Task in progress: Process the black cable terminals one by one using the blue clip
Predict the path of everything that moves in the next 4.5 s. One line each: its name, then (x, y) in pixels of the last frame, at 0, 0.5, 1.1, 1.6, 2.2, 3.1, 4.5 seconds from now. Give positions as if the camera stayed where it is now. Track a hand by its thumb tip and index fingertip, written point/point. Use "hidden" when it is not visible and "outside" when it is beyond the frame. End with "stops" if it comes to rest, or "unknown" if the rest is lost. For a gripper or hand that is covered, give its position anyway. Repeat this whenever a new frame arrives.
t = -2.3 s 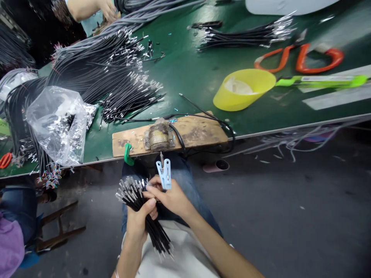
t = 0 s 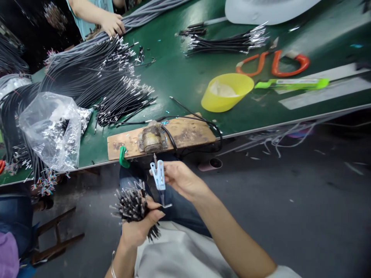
bundle of black cables: (139, 212) (142, 216) (145, 221) (149, 223) (149, 219) (151, 219) (143, 220)
right hand: (160, 167)/(156, 176) (167, 162)/(153, 176) (158, 190)/(167, 204) (157, 193)/(160, 204) (162, 186)/(171, 201) (167, 200)/(166, 207) (167, 196)/(160, 190)

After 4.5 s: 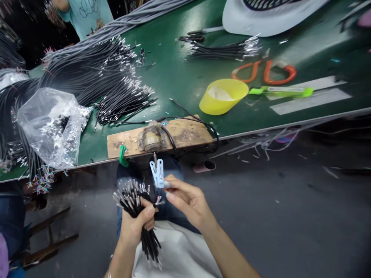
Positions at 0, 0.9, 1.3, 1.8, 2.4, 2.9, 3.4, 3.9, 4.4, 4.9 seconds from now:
bundle of black cables: (141, 218) (144, 214) (138, 208) (135, 203) (138, 211) (136, 218) (135, 217) (149, 218) (150, 213) (146, 212)
left hand: (150, 200)/(151, 211) (154, 203)/(152, 207) (160, 207)/(158, 209) (154, 197)/(151, 197) (157, 206)/(155, 206) (151, 208)/(149, 206) (142, 201)/(144, 206) (157, 200)/(159, 209) (161, 199)/(160, 208) (157, 199)/(156, 209)
right hand: (166, 193)/(159, 188) (157, 194)/(158, 204) (163, 200)/(164, 206) (157, 159)/(150, 171) (170, 193)/(164, 198) (141, 191)/(146, 197) (139, 193)/(141, 201) (159, 193)/(158, 188) (165, 191)/(163, 198) (161, 189)/(161, 192)

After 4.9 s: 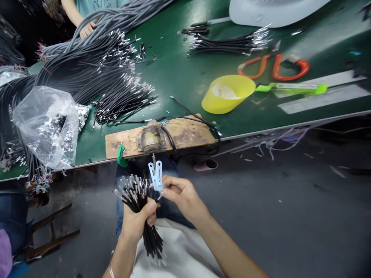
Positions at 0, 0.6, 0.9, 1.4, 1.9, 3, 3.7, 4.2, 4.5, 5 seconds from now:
bundle of black cables: (144, 214) (143, 217) (142, 216) (135, 212) (138, 204) (142, 219) (144, 215) (143, 215) (143, 216) (142, 212)
left hand: (155, 201)/(154, 210) (152, 196)/(151, 210) (154, 201)/(155, 212) (156, 209)/(155, 208) (154, 198)/(153, 196) (159, 207)/(155, 209) (147, 198)/(148, 204) (154, 201)/(150, 205) (151, 201)/(155, 209) (156, 201)/(154, 210)
right hand: (160, 191)/(160, 194) (164, 194)/(165, 200) (158, 200)/(157, 204) (159, 166)/(153, 176) (158, 160)/(146, 174) (152, 194)/(150, 199) (152, 191)/(150, 198) (154, 192)/(155, 202) (155, 192)/(150, 194) (158, 196)/(157, 201)

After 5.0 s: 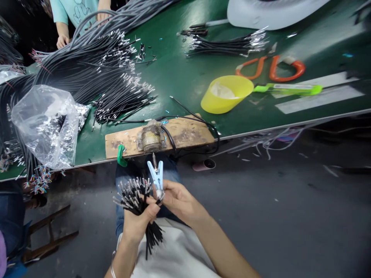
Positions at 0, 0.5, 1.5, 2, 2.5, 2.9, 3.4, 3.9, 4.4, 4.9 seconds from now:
bundle of black cables: (143, 212) (135, 210) (138, 215) (142, 216) (144, 218) (145, 217) (138, 212) (139, 209) (136, 209) (141, 211)
left hand: (157, 200)/(155, 209) (157, 205)/(150, 204) (153, 205)/(154, 200) (153, 205)/(151, 204) (151, 202)/(153, 209) (156, 202)/(155, 210) (159, 209)/(155, 209) (156, 200)/(155, 202) (141, 195)/(144, 189) unknown
right hand: (158, 195)/(158, 200) (162, 159)/(148, 167) (161, 194)/(164, 200) (155, 194)/(158, 204) (161, 193)/(155, 190) (159, 195)/(161, 204) (161, 168)/(160, 176) (169, 160)/(153, 172) (147, 230)/(140, 212) (154, 202)/(146, 202)

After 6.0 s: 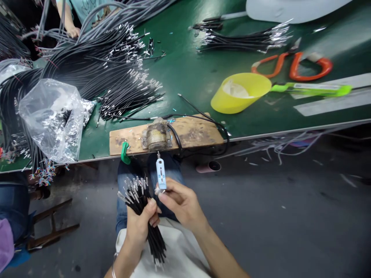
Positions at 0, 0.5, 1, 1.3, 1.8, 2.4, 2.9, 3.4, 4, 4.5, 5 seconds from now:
bundle of black cables: (147, 216) (145, 216) (139, 214) (141, 214) (139, 210) (131, 204) (137, 201) (143, 215) (143, 216) (148, 218) (141, 207)
left hand: (154, 199)/(154, 208) (155, 200)/(155, 210) (153, 201)/(150, 205) (153, 200)/(151, 206) (151, 197)/(151, 205) (155, 201)/(152, 202) (157, 199)/(156, 201) (154, 203)/(153, 208) (149, 198)/(149, 204) (156, 201)/(157, 211) (154, 191)/(150, 202)
right hand: (158, 192)/(155, 193) (164, 198)/(156, 202) (159, 192)/(159, 200) (159, 192)/(156, 195) (157, 197)/(157, 203) (158, 157)/(152, 174) (177, 163)/(162, 175) (151, 193)/(149, 193) (155, 191)/(154, 199) (160, 193)/(160, 199) (162, 196)/(161, 200)

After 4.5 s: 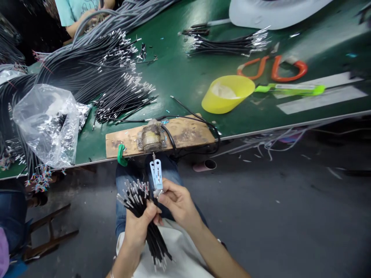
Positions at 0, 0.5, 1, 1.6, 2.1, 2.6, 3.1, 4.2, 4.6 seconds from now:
bundle of black cables: (147, 219) (140, 209) (139, 213) (133, 206) (137, 206) (142, 214) (144, 218) (141, 216) (136, 211)
left hand: (154, 202)/(155, 212) (152, 192)/(148, 203) (150, 201)/(153, 208) (152, 201)/(150, 200) (155, 201)/(154, 202) (154, 205)/(155, 201) (150, 202)/(152, 208) (151, 202)/(152, 207) (155, 207)/(152, 207)
right hand: (156, 194)/(157, 200) (159, 196)/(159, 200) (157, 202)/(155, 200) (156, 159)/(146, 172) (169, 168)/(161, 178) (149, 196)/(149, 200) (153, 192)/(149, 199) (156, 196)/(158, 206) (156, 163)/(155, 175)

